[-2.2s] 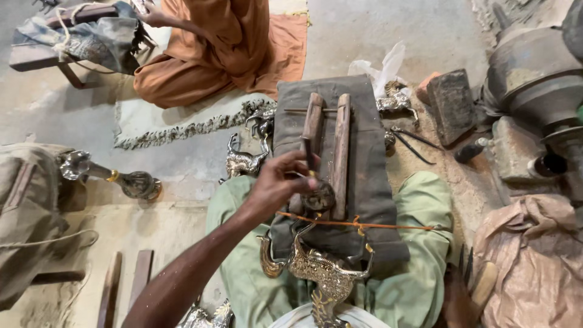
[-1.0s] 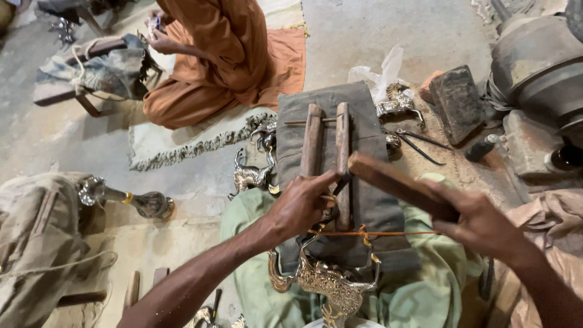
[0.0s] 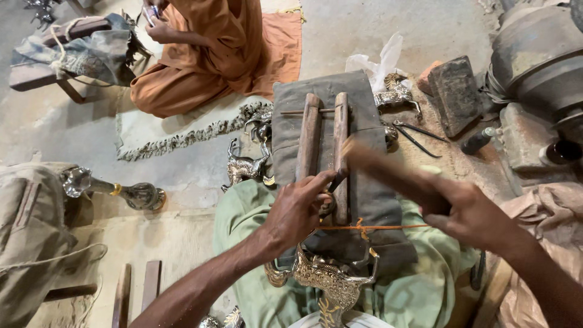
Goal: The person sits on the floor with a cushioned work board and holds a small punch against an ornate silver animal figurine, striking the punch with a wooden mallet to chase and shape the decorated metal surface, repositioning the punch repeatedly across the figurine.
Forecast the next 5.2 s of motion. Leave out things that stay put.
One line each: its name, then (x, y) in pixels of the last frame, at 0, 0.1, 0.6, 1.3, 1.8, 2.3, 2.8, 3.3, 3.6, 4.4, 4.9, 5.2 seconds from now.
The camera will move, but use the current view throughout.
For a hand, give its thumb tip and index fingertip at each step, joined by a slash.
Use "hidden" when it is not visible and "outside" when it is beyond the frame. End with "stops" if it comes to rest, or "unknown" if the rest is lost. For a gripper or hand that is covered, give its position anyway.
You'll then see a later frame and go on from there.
small dark metal punch: (335, 182) (336, 178) (349, 179) (343, 196) (334, 179) (325, 173) (299, 174) (284, 177) (284, 175) (312, 168) (318, 169) (323, 168)
wooden mallet stick: (405, 179) (410, 180) (416, 204) (406, 238) (401, 205) (398, 174) (369, 152) (331, 143) (332, 138) (385, 144) (407, 148) (393, 178)
left hand: (311, 202)/(336, 170) (314, 198)/(338, 168) (326, 191)/(350, 171) (316, 200)/(342, 191) (315, 187)/(340, 168) (305, 185)/(329, 162) (284, 189)/(300, 156) (292, 188)/(281, 170) (296, 187)/(282, 170) (303, 183)/(309, 153) (296, 187)/(319, 155) (311, 192)/(330, 156)
right hand: (427, 216)/(418, 169) (428, 217)/(424, 173) (412, 234)/(426, 199) (391, 256)/(412, 233) (398, 232)/(415, 205) (408, 200)/(416, 177) (402, 167)/(393, 133) (374, 146)/(357, 118) (378, 147)/(367, 121) (403, 178)/(411, 138) (423, 189)/(428, 152) (413, 206)/(426, 174)

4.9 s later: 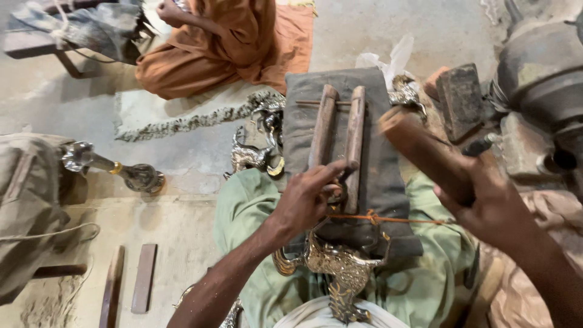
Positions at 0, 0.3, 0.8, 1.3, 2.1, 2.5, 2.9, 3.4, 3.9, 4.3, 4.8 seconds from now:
small dark metal punch: (344, 175) (349, 174) (359, 180) (361, 194) (358, 180) (357, 184) (337, 176) (309, 178) (307, 183) (311, 180) (322, 172)
wooden mallet stick: (432, 159) (414, 187) (439, 212) (453, 232) (437, 221) (481, 189) (418, 158) (361, 133) (392, 146) (402, 156) (392, 155)
left hand: (318, 192)/(348, 161) (334, 198)/(359, 163) (338, 191)/(367, 169) (335, 201)/(369, 183) (339, 190)/(368, 169) (335, 192)/(367, 172) (317, 191)/(341, 162) (319, 190)/(310, 179) (318, 188)/(305, 174) (321, 189)/(310, 175) (311, 185)/(319, 160)
right hand: (446, 201)/(453, 165) (433, 217)/(449, 186) (408, 235)/(437, 216) (412, 253)/(436, 247) (425, 244)/(455, 223) (448, 209)/(469, 195) (465, 175)/(458, 148) (425, 143)/(414, 112) (421, 151)/(392, 121) (433, 160)/(410, 136) (433, 176)/(427, 137)

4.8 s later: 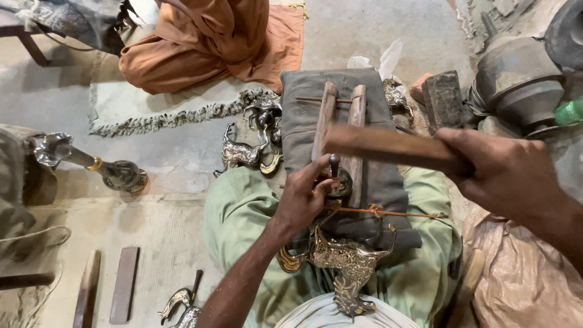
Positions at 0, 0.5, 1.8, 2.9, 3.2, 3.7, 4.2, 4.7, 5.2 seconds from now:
small dark metal punch: (334, 168) (343, 170) (349, 173) (310, 171) (300, 177) (318, 172) (331, 179) (340, 191) (332, 173)
wooden mallet stick: (405, 150) (422, 167) (427, 192) (359, 129) (408, 117) (372, 143) (404, 171) (418, 211) (419, 174)
left hand: (322, 182)/(333, 155) (318, 186)/(345, 159) (329, 182)/(359, 167) (320, 180)/(312, 170) (317, 182)/(304, 174) (315, 181)/(317, 163) (311, 189)/(333, 171) (326, 202)/(344, 183) (318, 183)/(334, 165)
right hand: (446, 171)/(441, 133) (439, 196)/(444, 162) (439, 215)/(458, 191) (413, 143)/(407, 120) (389, 132)/(358, 106) (414, 146)/(411, 124) (445, 191)/(445, 161) (447, 208)/(457, 192) (447, 194)/(458, 167)

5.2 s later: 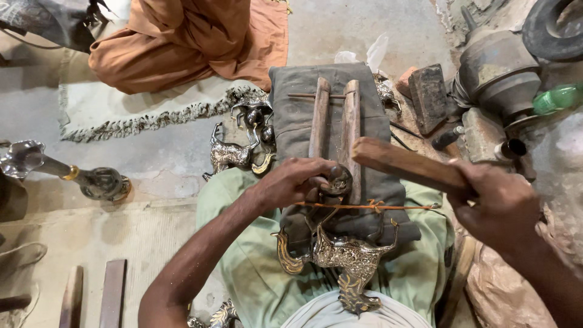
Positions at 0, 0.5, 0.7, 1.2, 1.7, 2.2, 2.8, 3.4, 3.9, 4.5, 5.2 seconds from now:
small dark metal punch: (333, 174) (307, 181) (298, 174) (287, 181) (242, 216) (251, 184) (334, 161) (322, 129) (304, 99) (302, 120) (351, 136)
wooden mallet stick: (421, 171) (380, 152) (407, 118) (339, 116) (376, 267) (353, 306) (349, 295) (408, 232) (411, 169) (333, 110) (386, 118)
ornate silver horse figurine on a ball: (348, 255) (348, 255) (348, 255) (348, 255) (348, 255) (347, 259) (356, 242) (361, 240) stops
left hand: (319, 185)/(336, 165) (310, 182)/(319, 170) (312, 183)/(304, 172) (310, 184)/(289, 176) (258, 219)/(240, 208) (274, 201)/(254, 179) (367, 179)/(338, 159) (338, 150)/(326, 127) (310, 117)/(302, 111) (318, 145)/(294, 136) (351, 160)/(349, 135)
right hand: (449, 190)/(461, 162) (429, 154)/(428, 125) (411, 130)/(399, 103) (336, 134)/(331, 111) (411, 309)/(389, 272) outside/(364, 302) (380, 310)/(369, 283) (401, 267)/(400, 246) (397, 192)/(394, 179) (345, 146)/(347, 125) (396, 164)/(394, 135)

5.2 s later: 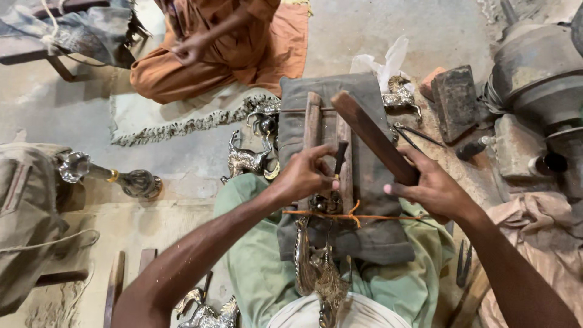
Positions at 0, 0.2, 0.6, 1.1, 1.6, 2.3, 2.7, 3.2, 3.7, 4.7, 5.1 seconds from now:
small dark metal punch: (340, 159) (350, 166) (358, 167) (368, 178) (373, 193) (368, 179) (346, 165) (317, 171) (335, 166) (364, 186) (357, 190)
wooden mallet stick: (378, 141) (400, 156) (419, 165) (425, 195) (433, 230) (445, 186) (421, 144) (365, 118) (385, 132) (430, 206) (432, 212)
left hand: (337, 184)/(339, 157) (343, 189)/(348, 158) (345, 186)/(357, 156) (346, 194)/(368, 169) (345, 201)/(377, 183) (345, 194)/(369, 171) (334, 185)/(346, 161) (329, 188)/(316, 172) (335, 188)/(334, 154) (340, 198)/(367, 177) (339, 203)/(366, 182)
right hand: (383, 191)/(388, 158) (401, 200)/(408, 172) (424, 209)/(426, 177) (431, 236)/(436, 209) (415, 256)/(431, 240) (428, 227)/(438, 200) (434, 188)/(430, 154) (413, 141)/(393, 111) (424, 158)/(414, 127) (419, 235)/(433, 213) (421, 231)/(436, 206)

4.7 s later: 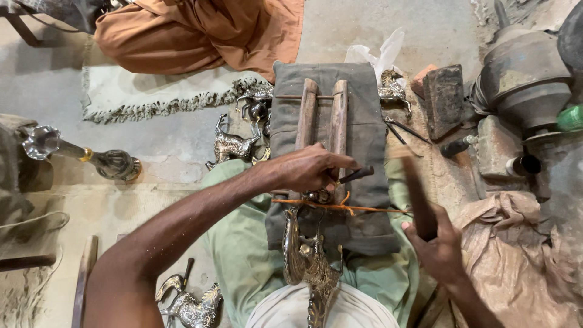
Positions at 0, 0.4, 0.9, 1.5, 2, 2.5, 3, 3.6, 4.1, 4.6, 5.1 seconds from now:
small dark metal punch: (356, 175) (350, 179) (349, 164) (329, 152) (305, 151) (298, 155) (315, 151) (333, 166) (331, 179) (326, 155) (316, 153)
wooden mallet stick: (417, 199) (419, 204) (454, 161) (400, 134) (349, 85) (388, 98) (397, 119) (401, 162) (415, 173) (403, 133) (371, 97)
left hand: (332, 186)/(360, 166) (330, 192)/(359, 172) (332, 184)/(353, 157) (323, 176)/(328, 141) (314, 173)/(303, 143) (311, 175)/(297, 148) (316, 176)/(311, 141) (321, 183)/(337, 154) (313, 189)/(338, 170) (317, 176)/(327, 144) (314, 175)/(316, 147)
right hand: (405, 226)/(420, 205) (407, 223)/(424, 198) (422, 195)/(437, 179) (427, 154)/(421, 130) (400, 113)/(383, 91) (392, 104)/(381, 102) (410, 131)/(395, 110) (427, 175)/(425, 155) (431, 171)/(433, 159) (425, 155)/(421, 130) (412, 125)/(397, 106)

